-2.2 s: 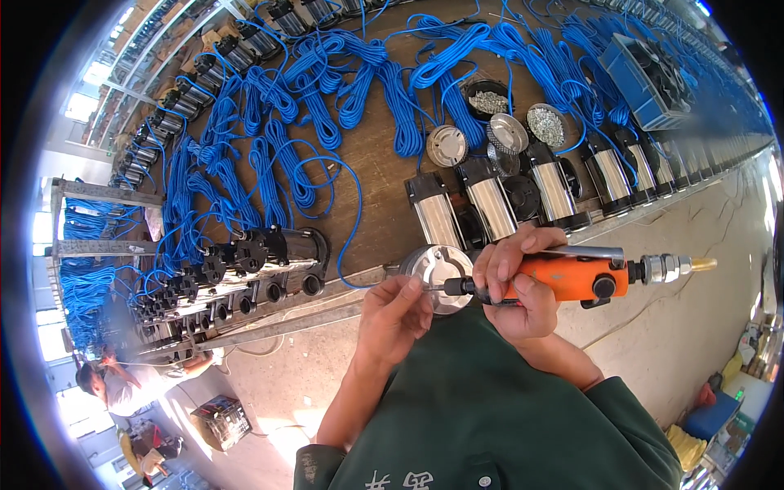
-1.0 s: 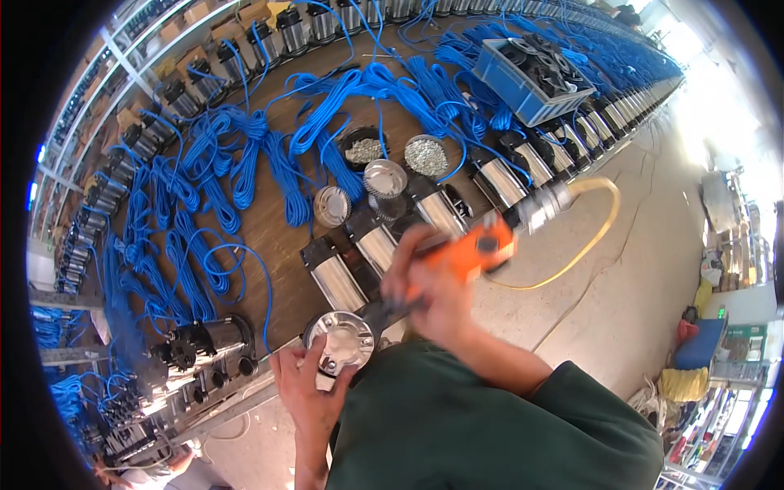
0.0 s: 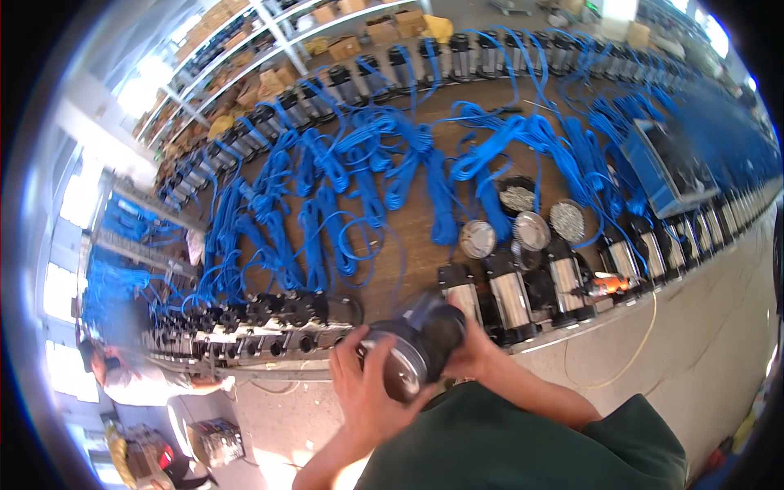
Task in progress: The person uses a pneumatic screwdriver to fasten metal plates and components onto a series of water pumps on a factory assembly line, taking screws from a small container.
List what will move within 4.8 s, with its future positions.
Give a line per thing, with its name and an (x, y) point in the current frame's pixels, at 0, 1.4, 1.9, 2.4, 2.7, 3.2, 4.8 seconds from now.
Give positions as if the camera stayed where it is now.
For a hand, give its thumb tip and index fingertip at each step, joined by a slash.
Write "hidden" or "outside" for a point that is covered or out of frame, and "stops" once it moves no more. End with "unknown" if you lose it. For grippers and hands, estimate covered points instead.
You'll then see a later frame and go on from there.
steel and black water pump: (414, 347) (363, 301) stops
steel and black water pump: (461, 294) (461, 294) (461, 294) (456, 308) (422, 337) (499, 361) (493, 348)
left hand: (426, 381)/(392, 337) (437, 341)/(439, 347) (415, 356)/(415, 358) (404, 363)/(406, 364) (415, 319)/(436, 321) (401, 309)/(415, 309) (403, 294)/(425, 283)

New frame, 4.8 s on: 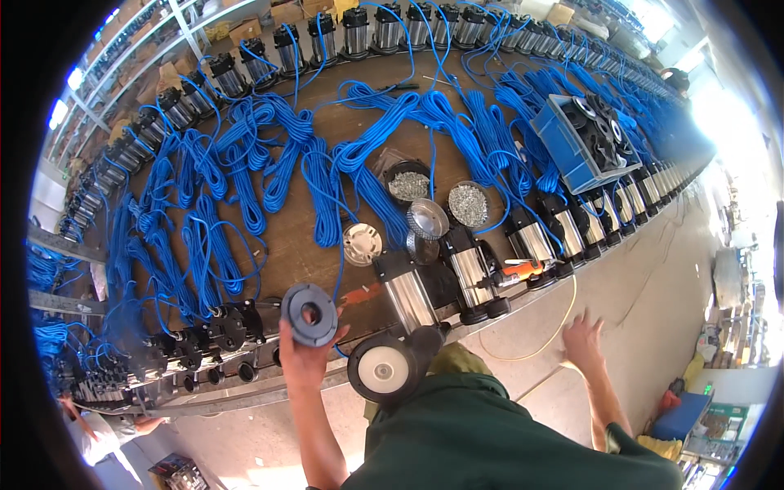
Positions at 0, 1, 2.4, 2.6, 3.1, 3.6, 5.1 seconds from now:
round black cover plate: (310, 315) (315, 400) (381, 371) stops
left hand: (285, 320)/(309, 300) (310, 426)/(310, 400) (412, 391)/(380, 371) (415, 389)/(373, 363) (408, 386)/(369, 363) (409, 387)/(369, 363) (446, 263)/(477, 268)
right hand: (554, 326)/(547, 319) (517, 132)/(516, 127) (431, 333)/(429, 322) (429, 334)/(425, 322) (425, 337)/(421, 324) (426, 322)/(421, 310) (480, 282)/(473, 272)

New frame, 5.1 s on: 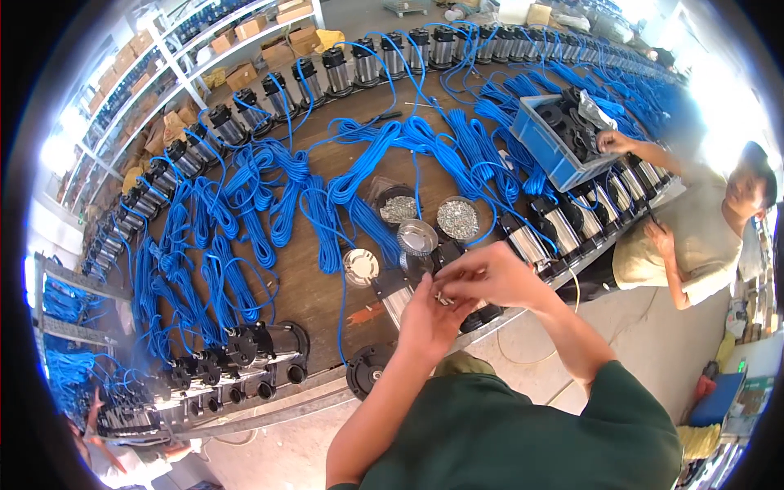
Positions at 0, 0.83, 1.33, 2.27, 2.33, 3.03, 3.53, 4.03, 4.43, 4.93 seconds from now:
orange pneumatic screwdriver: hidden (518, 276) (590, 322) (619, 300) (611, 300) (416, 375) (392, 323) (381, 341) (397, 354) (377, 403)
handful of small screws: (442, 296) (418, 311) hidden hidden hidden hidden hidden hidden hidden hidden
left hand: (424, 274)/(456, 276) (412, 299)/(429, 291) (450, 212)/(451, 217) (433, 237)/(437, 255) (417, 264)/(425, 278) (346, 350)/(361, 357) (361, 345)/(359, 336) (404, 397)/(349, 369) (341, 394)/(338, 384) (334, 406)/(340, 398)
right hand: (454, 287)/(448, 279) (534, 256)/(523, 260) (572, 325)/(567, 302) (588, 293)/(589, 268) (577, 292)/(578, 263) (391, 363)/(386, 330) (368, 330)/(359, 313) (360, 347)/(352, 331) (369, 356)/(355, 330) (368, 399)/(351, 376)

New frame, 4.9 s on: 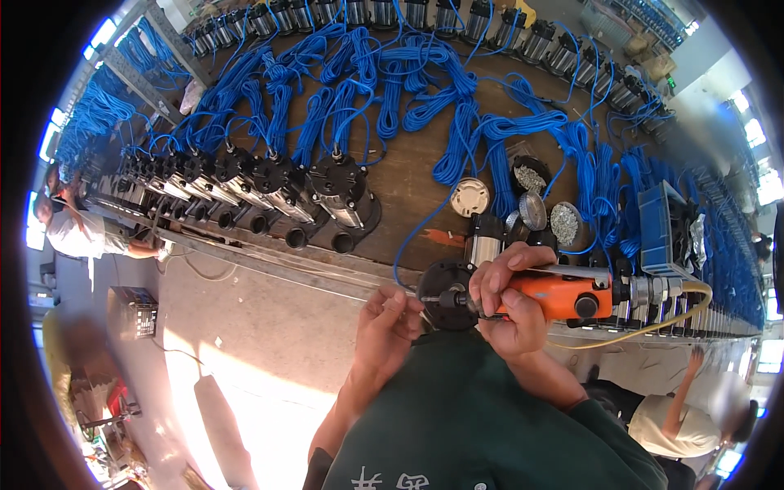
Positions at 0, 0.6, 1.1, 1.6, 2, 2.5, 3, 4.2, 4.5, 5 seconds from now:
orange pneumatic screwdriver: (557, 296) (559, 297) (558, 302) (568, 308) (564, 313) (527, 314) (509, 324) (580, 291) (557, 259) (436, 249)
left hand: (394, 292)/(405, 289) (431, 315)/(435, 320) (442, 329)/(446, 326) (445, 332)/(447, 330) (451, 335)/(452, 324) (453, 329)/(450, 308) (453, 325)/(449, 308) (432, 280)/(443, 279) (440, 254)/(445, 269) (425, 280)/(418, 263)
right hand: (510, 296)/(517, 261) (515, 306)/(517, 274) (521, 311)/(521, 276) (538, 308)/(533, 275) (525, 322)/(530, 284) (473, 315)/(472, 307) (454, 327)/(453, 313) (534, 288)/(544, 255) (508, 255)/(517, 226) (428, 257)/(439, 237)

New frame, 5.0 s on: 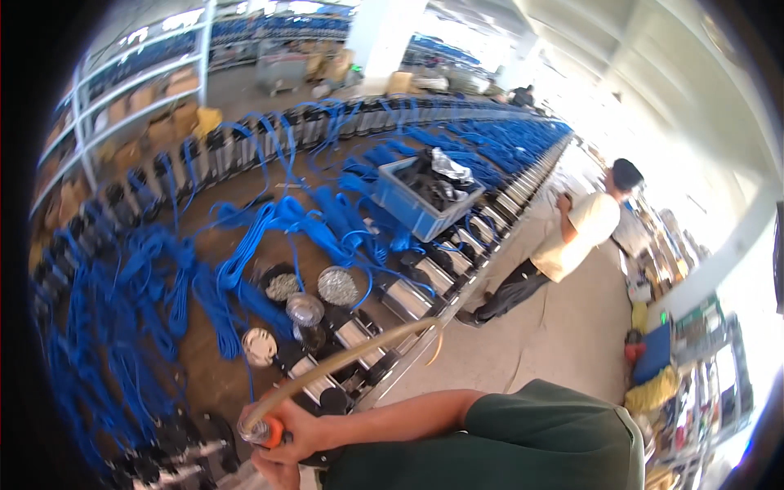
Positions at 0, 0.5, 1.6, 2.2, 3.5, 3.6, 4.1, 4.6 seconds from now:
orange pneumatic screwdriver: (267, 431) (299, 417) (391, 358) (366, 357) (371, 365) (377, 359) (376, 356) (373, 366)
left hand: (296, 438)/(281, 432) (257, 446)/(253, 437) (284, 404)/(294, 413) (332, 404)/(325, 420) (298, 423)/(301, 418) (300, 425)/(304, 421) (314, 431)/(318, 426) (332, 433)/(318, 415)
right hand: (269, 440)/(260, 422) (283, 437)/(270, 425) (348, 381)/(343, 352) (340, 384)/(328, 362) (353, 392)/(337, 373) (353, 387)/(340, 366) (351, 382)/(338, 360) (346, 393)/(337, 374)

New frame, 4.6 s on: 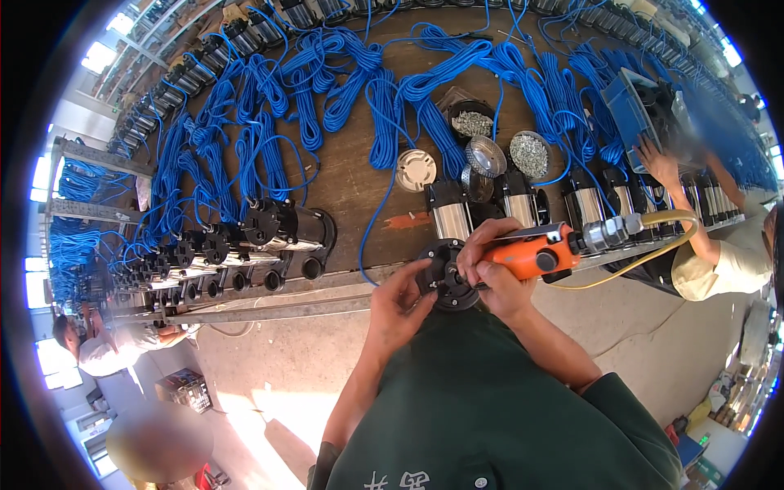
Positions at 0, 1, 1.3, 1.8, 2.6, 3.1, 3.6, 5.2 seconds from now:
orange pneumatic screwdriver: (529, 255) (531, 247) (528, 246) (527, 243) (524, 247) (513, 258) (586, 262) (567, 277)
left hand: (430, 297)/(428, 270) (426, 290)/(411, 280) (426, 291)/(412, 282) (427, 291)/(413, 283) (422, 292)/(415, 284) (394, 282)/(391, 278) (435, 283)/(441, 280) (479, 318)/(475, 288)
right hand: (479, 267)/(483, 240) (483, 259)/(482, 227) (481, 259)/(479, 226) (483, 257)/(482, 230) (476, 263)/(475, 232) (464, 272)/(465, 245) (547, 269)/(549, 231) (528, 278)/(536, 252)

